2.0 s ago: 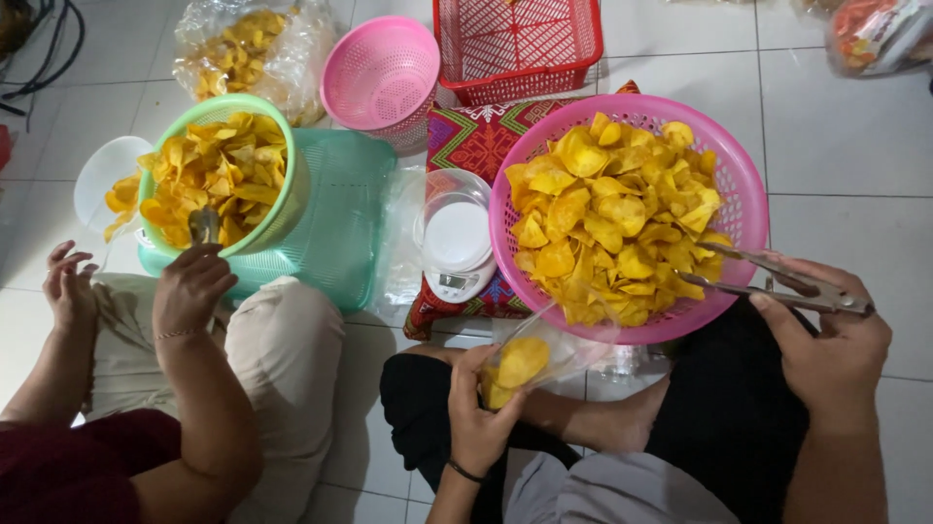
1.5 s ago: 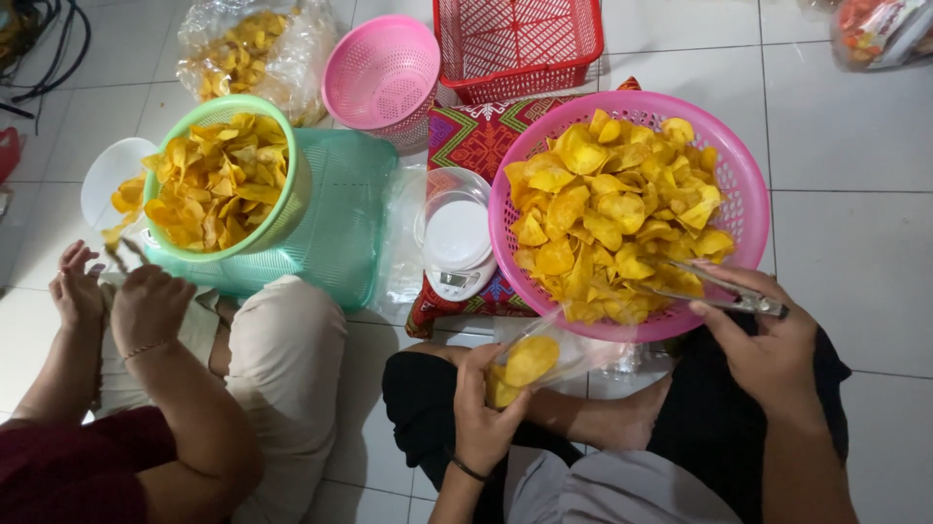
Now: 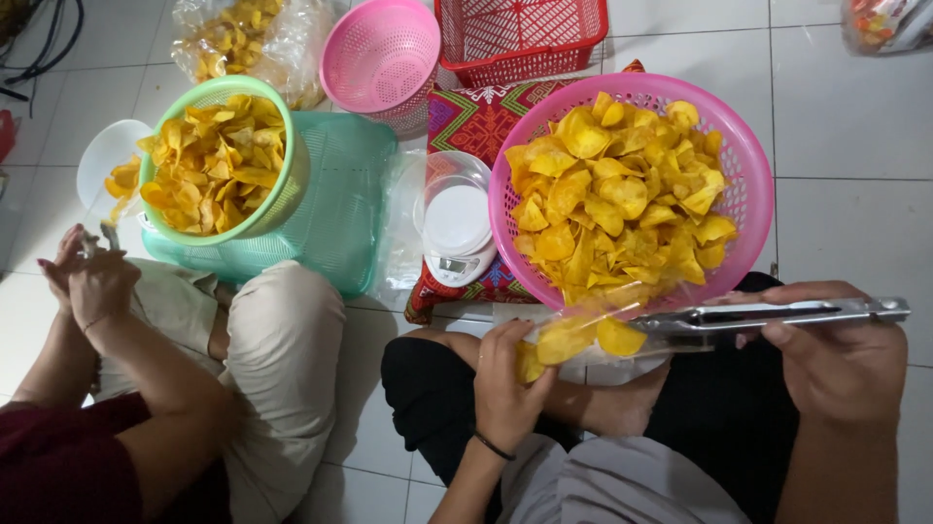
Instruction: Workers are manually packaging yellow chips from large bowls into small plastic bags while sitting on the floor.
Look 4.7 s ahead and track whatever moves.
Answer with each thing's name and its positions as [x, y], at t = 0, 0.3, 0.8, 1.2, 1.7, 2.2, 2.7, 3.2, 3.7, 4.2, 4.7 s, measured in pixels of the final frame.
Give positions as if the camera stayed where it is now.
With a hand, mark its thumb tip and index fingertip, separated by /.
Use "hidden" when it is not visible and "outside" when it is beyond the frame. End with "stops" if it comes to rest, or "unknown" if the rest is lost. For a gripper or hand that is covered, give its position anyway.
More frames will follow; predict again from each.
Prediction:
metal tongs: [765, 316] [780, 316] [775, 340] [830, 295] [790, 267] [717, 255] [725, 254] [752, 240] [726, 238] [725, 246] [695, 263]
small clear plastic bag: [586, 336] [595, 333] [602, 339] [538, 278] [447, 158] [454, 180] [465, 189] stops
left hand: [553, 366]/[528, 324] [561, 363]/[538, 319] [569, 365]/[549, 319] [516, 324]/[486, 286] [448, 206]/[416, 186] [453, 216]/[423, 196] [467, 227]/[427, 194] [482, 307]/[449, 273] [483, 317]/[455, 272] [470, 318]/[458, 278] [475, 321]/[468, 324]
right hand: [768, 329]/[773, 295] [790, 332]/[803, 294] [790, 362]/[795, 322] [931, 329]/[892, 278] [835, 288]/[845, 251] [738, 264]/[741, 238] [746, 263]/[752, 236] [763, 263]/[789, 223] [733, 270]/[775, 225] [752, 278]/[776, 241] [900, 302]/[849, 311]

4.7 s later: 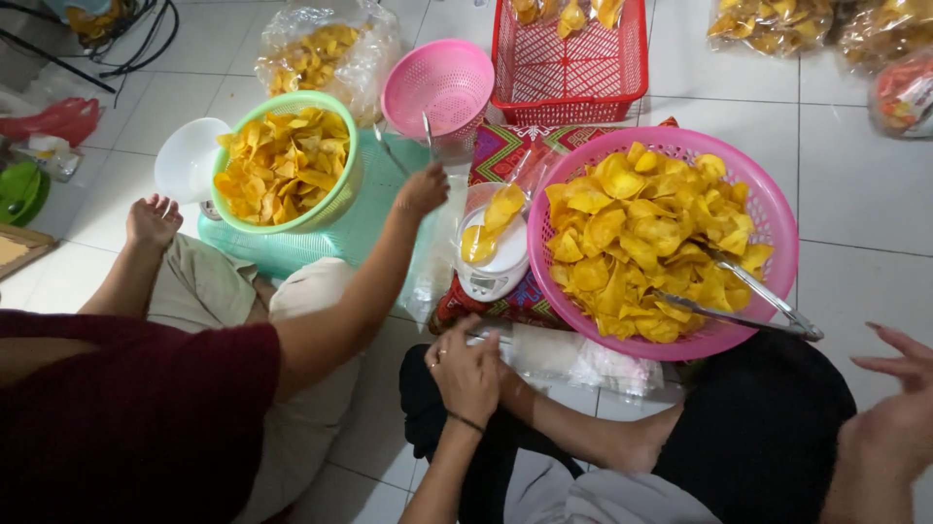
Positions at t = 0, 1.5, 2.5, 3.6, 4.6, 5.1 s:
small clear plastic bag: [501, 213] [513, 209] [435, 37] [472, 123] stops
left hand: [500, 337]/[491, 340] [459, 332]/[444, 326] [458, 332]/[455, 340] [437, 330]/[435, 322] [606, 403]/[600, 376] [609, 399]/[607, 391]
right hand: [912, 365]/[862, 369] [532, 143]/[580, 159] [460, 3]/[452, 2] [529, 70]/[526, 109] [653, 422]/[646, 418] [657, 408]/[651, 408]

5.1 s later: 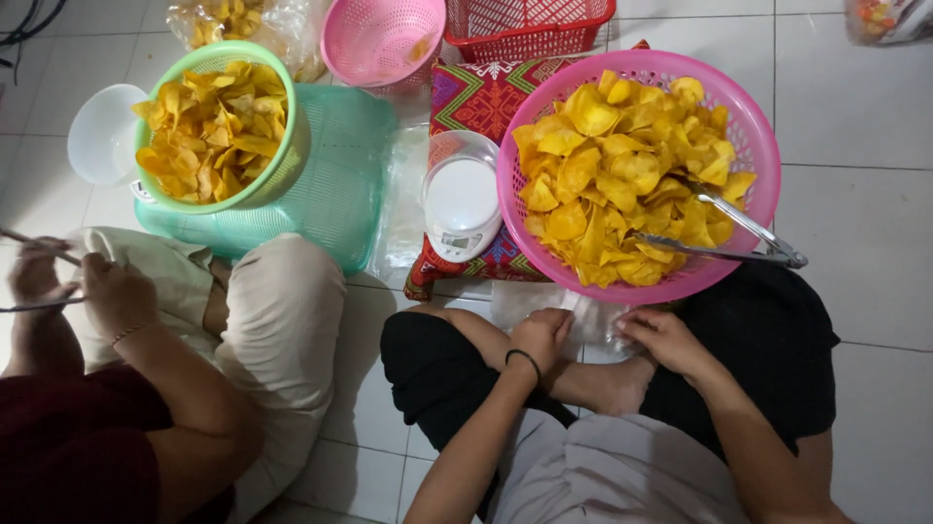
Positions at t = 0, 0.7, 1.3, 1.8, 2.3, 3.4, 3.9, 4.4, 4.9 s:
metal tongs: [729, 236] [729, 236] [729, 236] [729, 236] [729, 236] [729, 236] [704, 237] [693, 238] [761, 256]
small clear plastic bag: [590, 317] [582, 313] [574, 318] [586, 341] [583, 327] [624, 328] [525, 307] [498, 289] [491, 282]
left hand: [571, 323]/[569, 316] [570, 309]/[564, 308] [556, 322]/[549, 322] [574, 354]/[568, 354] [560, 348]/[573, 352] [571, 371]/[581, 298] [500, 293]/[514, 263] [500, 289]/[508, 265] [505, 285]/[510, 259]
right hand: [615, 325]/[611, 326] [551, 351]/[550, 344] [560, 327]/[559, 319] [556, 310]/[560, 321] [594, 349]/[576, 355] [690, 300]/[694, 292] [729, 269]/[766, 231] [713, 271]/[739, 211] [779, 280]/[808, 238]

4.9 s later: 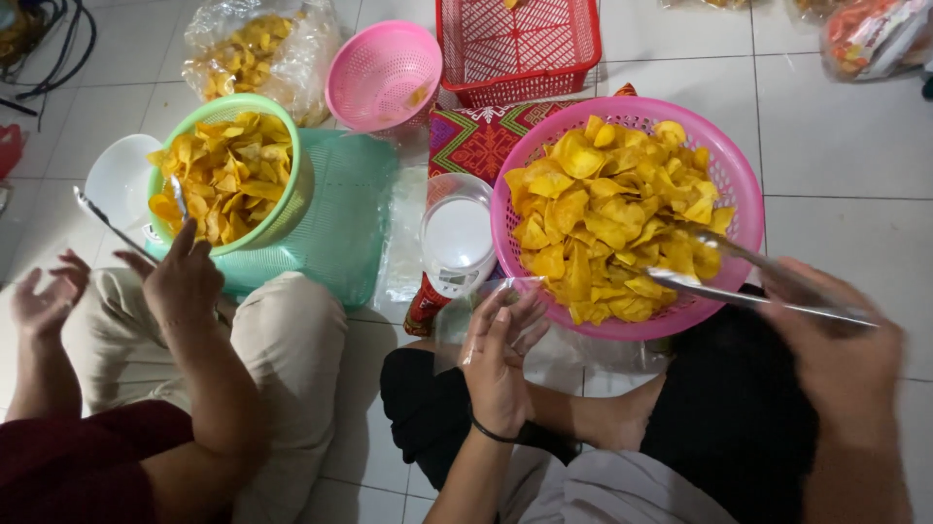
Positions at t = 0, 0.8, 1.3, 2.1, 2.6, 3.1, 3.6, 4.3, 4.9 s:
metal tongs: [758, 282] [686, 345] [646, 338] [684, 328] [652, 337] [684, 313] [674, 315] [617, 355] [612, 359]
small clear plastic bag: [488, 313] [511, 316] [548, 325] [498, 317] [497, 315] [500, 315] [501, 318] [528, 327] [485, 337]
left hand: [501, 315]/[506, 291] [532, 324]/[542, 284] [574, 339]/[576, 296] [544, 326]/[544, 287] [573, 345]/[540, 282] [560, 339]/[540, 285] [563, 342]/[542, 285] [583, 347]/[590, 333] [596, 387]/[593, 342]
right hand: [765, 307]/[789, 266] [749, 348]/[694, 313] [729, 333]/[660, 315] [748, 334]/[694, 306] [713, 340]/[664, 317] [755, 326]/[697, 296] [750, 320]/[690, 301] [682, 347]/[631, 326] [664, 355]/[630, 338]

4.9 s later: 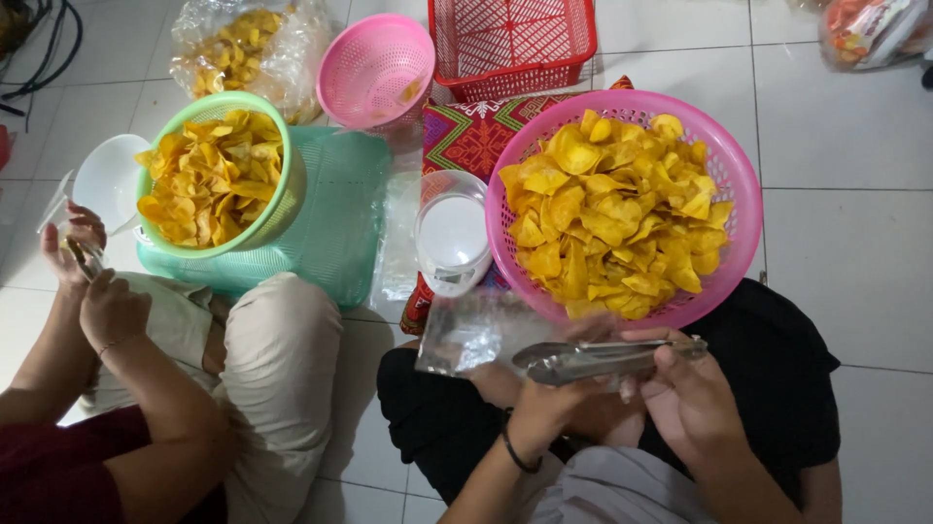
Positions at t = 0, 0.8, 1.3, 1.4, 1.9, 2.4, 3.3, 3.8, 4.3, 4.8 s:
metal tongs: [609, 357] [596, 336] [607, 349] [612, 346] [664, 324] [649, 353] [792, 298] [667, 280] [746, 272] [740, 227]
small clear plastic bag: [481, 336] [515, 339] [509, 330] [515, 344] [575, 340] [595, 349] [572, 326] [547, 329] [533, 336] [531, 334]
left hand: [593, 386]/[590, 340] [579, 359]/[579, 344] [556, 350]/[557, 320] [577, 367]/[578, 346] [584, 384]/[522, 325] [572, 369]/[557, 309] [551, 354]/[535, 326] [540, 355]/[525, 325] [523, 356]/[507, 326] [520, 356]/[506, 330]
right hand: [661, 353]/[627, 336] [686, 329]/[639, 309] [672, 358]/[647, 335] [678, 349]/[652, 337] [703, 335]/[702, 322] [674, 359]/[676, 342] [801, 305]/[840, 299] [660, 305]/[695, 263] [732, 293]/[765, 262] [734, 244]/[767, 213]

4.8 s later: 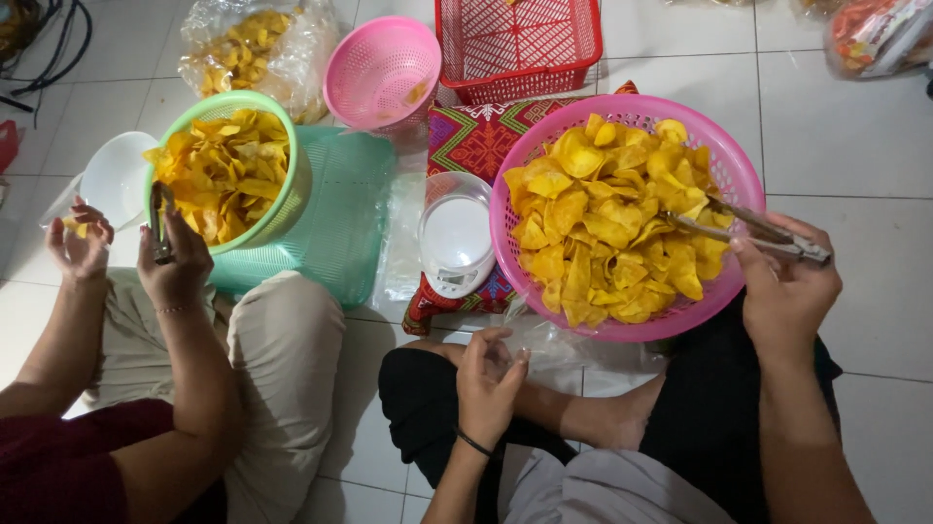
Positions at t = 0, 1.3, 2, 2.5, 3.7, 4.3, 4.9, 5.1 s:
metal tongs: [746, 231] [730, 254] [724, 263] [714, 250] [739, 255] [776, 305] [773, 307] [788, 292]
small clear plastic bag: [536, 336] [536, 336] [534, 340] [534, 340] [534, 342] [550, 333] [556, 331] [549, 337]
yellow chip: hidden hidden hidden hidden hidden [622, 308] [562, 326] [545, 327]
left hand: [525, 358]/[511, 332] [522, 361]/[510, 336] [521, 362]/[509, 335] [521, 364]/[509, 337] [517, 366]/[504, 342] [533, 356]/[514, 328] [551, 357]/[528, 322] [547, 365]/[522, 328]
right hand: [741, 248]/[774, 218] [716, 268]/[748, 242] [709, 273]/[736, 250] [698, 260]/[727, 236] [732, 261]/[754, 244] [801, 311]/[801, 283] [809, 317]/[812, 286] [846, 312]/[852, 272]

